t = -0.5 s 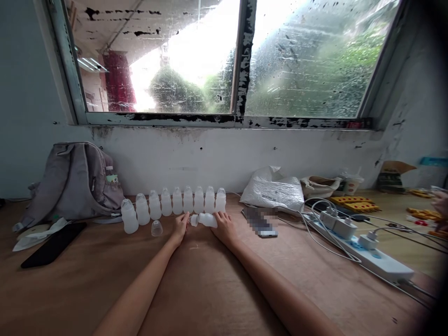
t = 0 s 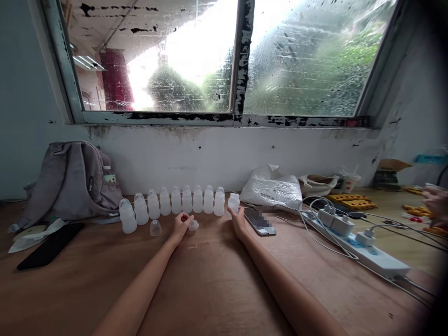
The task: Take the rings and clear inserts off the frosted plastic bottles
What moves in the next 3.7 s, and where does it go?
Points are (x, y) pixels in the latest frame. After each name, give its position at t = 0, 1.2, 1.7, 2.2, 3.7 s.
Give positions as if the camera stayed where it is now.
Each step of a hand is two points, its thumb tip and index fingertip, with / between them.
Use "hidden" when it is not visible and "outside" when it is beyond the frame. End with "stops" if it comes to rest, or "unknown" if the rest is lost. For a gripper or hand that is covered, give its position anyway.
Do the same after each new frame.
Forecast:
left hand: (194, 216)/(189, 221) (196, 221)/(195, 221) (196, 223)/(196, 224) (198, 224)/(200, 224) (184, 215)/(184, 216)
right hand: (229, 207)/(235, 206) (228, 214)/(241, 202) (207, 225)/(204, 215) (198, 232)/(200, 224) (219, 225)/(218, 223)

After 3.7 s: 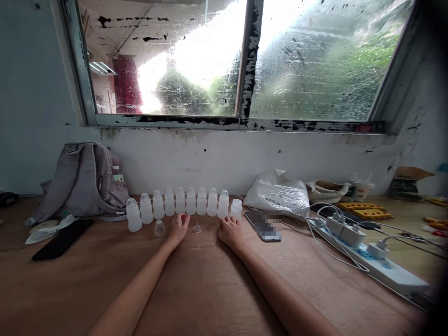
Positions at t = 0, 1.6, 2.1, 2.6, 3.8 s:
frosted plastic bottle: (223, 203) (224, 206) (204, 211) (207, 231) (197, 226)
clear dome cap: (225, 193) (228, 198) (206, 198) (209, 211) (187, 210)
white plastic ring: (224, 198) (227, 201) (205, 202) (208, 219) (191, 216)
left hand: (188, 216)/(188, 217) (198, 231)/(195, 227) unknown
right hand: (223, 228)/(222, 226) (225, 198)/(227, 192) (204, 200)/(202, 196) (202, 197)/(203, 203) (187, 229)/(188, 210)

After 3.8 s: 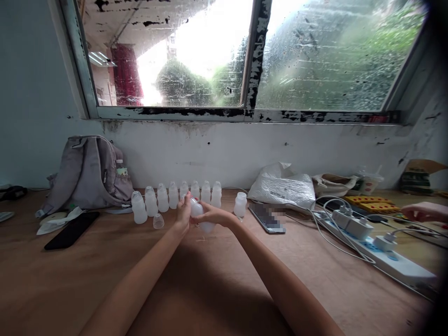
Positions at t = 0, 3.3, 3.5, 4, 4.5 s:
frosted plastic bottle: (202, 218) (207, 219) (204, 219) (206, 209) (206, 207)
clear dome cap: (193, 203) (166, 219) stops
white plastic ring: (196, 208) (199, 219) (195, 218) (197, 208) (195, 204)
right hand: (192, 220)/(192, 202) (209, 233)/(202, 219) (208, 227)/(199, 214) (206, 223)/(203, 207) (203, 220)/(204, 206)

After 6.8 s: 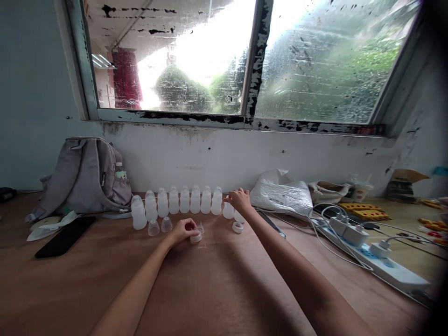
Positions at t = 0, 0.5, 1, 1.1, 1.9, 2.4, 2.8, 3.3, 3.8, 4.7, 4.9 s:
white plastic ring: (196, 236) (198, 228) (201, 231) (201, 232) (205, 228) (211, 223) (212, 224) (220, 226) (228, 225) stops
clear silicone nipple: (195, 231) (194, 227) (197, 229) (197, 230) (200, 226) (202, 225) (188, 221) (193, 227) stops
left hand: (199, 233)/(196, 229) (196, 225)/(195, 224) (199, 228)/(197, 227) (200, 228)/(198, 227) (203, 224)/(202, 224) (202, 223)/(203, 224) (192, 221)/(191, 219) (196, 231)/(196, 225) (192, 229)/(194, 223) (155, 214)/(156, 209) (157, 217)/(156, 215)
right hand: (224, 197)/(230, 200) (199, 229)/(200, 216) (200, 237)/(197, 225) (201, 237)/(196, 225) (204, 232)/(203, 222) (210, 222)/(207, 218) (210, 220)/(212, 219) (220, 228)/(223, 225) (227, 227)/(229, 225) stops

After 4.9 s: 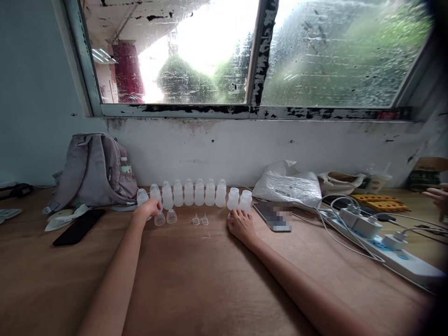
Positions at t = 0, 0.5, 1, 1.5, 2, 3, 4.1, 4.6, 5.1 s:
frosted plastic bottle: (221, 194) (221, 194) (221, 194) (221, 196) (213, 220) (194, 213) (208, 221) (210, 218) (221, 219)
clear dome cap: (222, 183) (222, 183) (222, 183) (222, 185) (211, 199) (184, 196) (194, 212) (190, 213) (183, 215)
white ring with clear nipple: (222, 188) (222, 188) (222, 188) (222, 188) (212, 205) (188, 203) (198, 215) (199, 216) (212, 217)
left hand: (162, 209)/(161, 207) (165, 210)/(166, 206) (173, 211)/(173, 210) (183, 202)/(183, 201) (218, 210)/(211, 190) (184, 184)/(183, 190) (200, 198)/(195, 209) (196, 197)/(189, 205) (190, 219)/(189, 211)
right hand: (231, 219)/(232, 215) (231, 219)/(232, 215) (231, 219)/(231, 215) (221, 184)/(223, 177) (213, 197)/(216, 191) (197, 226)/(200, 217) (207, 232)/(206, 225) (217, 231)/(210, 216) (223, 233)/(224, 221)

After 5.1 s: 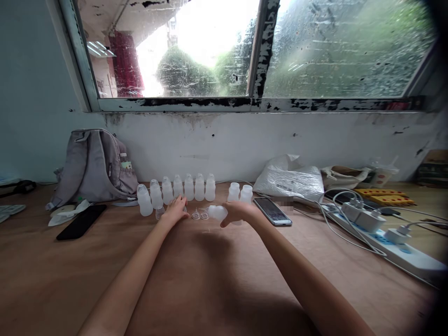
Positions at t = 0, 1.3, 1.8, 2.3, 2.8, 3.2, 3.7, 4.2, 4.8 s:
frosted plastic bottle: (221, 214) (211, 208) (215, 204) (215, 202) (213, 202) (219, 203) (222, 207) (222, 191) (221, 193)
white ring with clear nipple: (211, 212) (201, 206) (204, 200) (203, 200) (197, 197) (189, 219) (190, 227) (190, 225) (196, 229)
left hand: (190, 214)/(189, 206) (199, 215)/(201, 198) (199, 201)/(197, 197) (199, 199)/(198, 197) (194, 188)/(186, 202) (194, 212)/(186, 215) (191, 224)/(188, 223) (189, 220)/(189, 219) (196, 225)/(194, 222)
right hand: (223, 227)/(224, 216) (213, 218)/(210, 207) (215, 216)/(214, 204) (214, 215)/(215, 204) (212, 214)/(212, 199) (216, 208)/(213, 190) (220, 209)/(219, 193) (219, 189)/(220, 181) (218, 189)/(220, 183)

